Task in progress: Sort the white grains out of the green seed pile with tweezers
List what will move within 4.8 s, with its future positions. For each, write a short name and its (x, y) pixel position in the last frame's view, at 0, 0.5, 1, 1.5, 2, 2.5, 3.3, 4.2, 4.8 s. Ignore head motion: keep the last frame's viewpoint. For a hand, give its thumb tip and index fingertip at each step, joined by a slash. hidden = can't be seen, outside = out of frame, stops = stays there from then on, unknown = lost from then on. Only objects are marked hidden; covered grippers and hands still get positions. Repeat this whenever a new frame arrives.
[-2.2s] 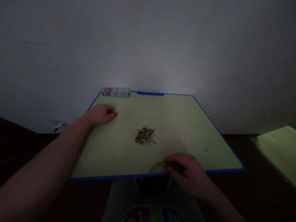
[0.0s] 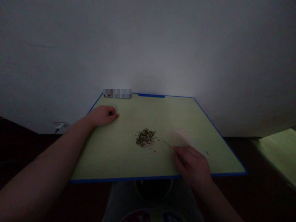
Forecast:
small flat-bladed metal tool with dark handle: (172, 147) (166, 149) (166, 148) (165, 156) (163, 154) (158, 155) (162, 152) (161, 145) (169, 138)
right hand: (177, 153)/(171, 150) (173, 153)/(167, 152) (173, 152)/(166, 151) (173, 161)/(165, 158) (169, 158)/(163, 155) (165, 159)/(159, 156) (169, 157)/(162, 154) (165, 151)/(159, 147) (173, 144)/(168, 140)

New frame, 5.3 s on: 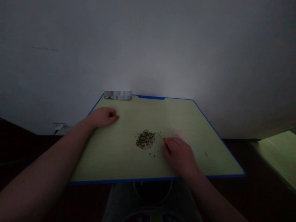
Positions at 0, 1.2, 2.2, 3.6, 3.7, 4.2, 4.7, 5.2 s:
small flat-bladed metal tool with dark handle: (163, 139) (164, 151) (163, 145) (164, 148) (164, 147) (164, 149) (165, 154) (164, 150)
right hand: (167, 143)/(162, 140) (171, 157)/(164, 154) (168, 151)/(161, 148) (171, 152)/(163, 151) (170, 151)/(163, 151) (172, 153)/(165, 153) (173, 158)/(166, 157) (172, 153)/(166, 152)

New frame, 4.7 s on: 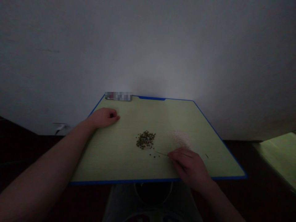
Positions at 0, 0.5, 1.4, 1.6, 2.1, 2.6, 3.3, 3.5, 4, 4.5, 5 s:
small flat-bladed metal tool with dark handle: (166, 155) (164, 151) (162, 154) (162, 153) (164, 151) (171, 140) (168, 146) (171, 142) (171, 139) (171, 138) (173, 137)
right hand: (173, 159)/(167, 158) (172, 154)/(166, 153) (170, 157)/(163, 157) (169, 158)/(162, 157) (170, 158)/(164, 154) (174, 143)/(169, 141) (171, 150)/(166, 148) (174, 147)/(169, 144) (172, 143)/(168, 140) (173, 143)/(168, 139) (176, 142)/(172, 139)

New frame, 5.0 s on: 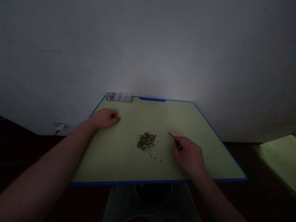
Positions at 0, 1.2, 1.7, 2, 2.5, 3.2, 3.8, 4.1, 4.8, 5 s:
small flat-bladed metal tool with dark handle: (174, 138) (176, 137) (176, 136) (178, 135) (187, 124) (180, 126) (169, 132) (169, 142) (168, 144) (171, 146)
left hand: (120, 119)/(114, 121) (120, 119)/(114, 121) (120, 118)/(114, 121) (122, 112)/(116, 114) (128, 103)/(124, 97) (126, 106)/(122, 101) (125, 108)/(123, 105) (125, 114)/(122, 109) (121, 118)/(118, 118) (122, 119)/(114, 121)
right hand: (177, 143)/(173, 141) (177, 141)/(173, 139) (178, 139)/(175, 136) (180, 137)/(176, 135) (190, 127)/(186, 127) (183, 130)/(179, 129) (173, 137)/(169, 135) (175, 148)/(170, 147) (173, 148)/(167, 146) (177, 152)/(171, 151)

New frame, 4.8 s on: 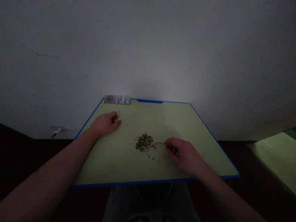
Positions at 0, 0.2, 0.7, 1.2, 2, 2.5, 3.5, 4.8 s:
small flat-bladed metal tool with dark handle: (165, 145) (168, 147) (164, 150) (166, 145) (164, 146) (163, 147) (159, 147) (156, 165)
left hand: (120, 121)/(117, 121) (121, 122)/(114, 124) (122, 122)/(114, 125) (123, 122)/(115, 125) (129, 121)/(120, 124) (132, 121)/(126, 127) (122, 112)/(122, 116) (122, 113)/(121, 116)
right hand: (170, 148)/(164, 146) (174, 152)/(168, 151) (171, 155)/(163, 150) (172, 151)/(165, 145) (171, 151)/(163, 146) (169, 150)/(162, 147) (165, 150)/(158, 147) (166, 167)/(156, 165)

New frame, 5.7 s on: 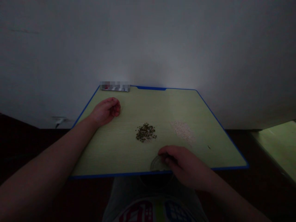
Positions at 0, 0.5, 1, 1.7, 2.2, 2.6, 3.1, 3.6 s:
small flat-bladed metal tool with dark handle: (160, 162) (162, 161) (158, 164) (161, 141) (164, 137) (174, 128) (171, 129) (162, 139)
right hand: (168, 158)/(158, 158) (169, 159)/(161, 157) (166, 163)/(156, 164) (171, 151)/(162, 143) (170, 146)/(163, 137) (177, 136)/(172, 127) (176, 133)/(171, 119) (171, 144)/(160, 137)

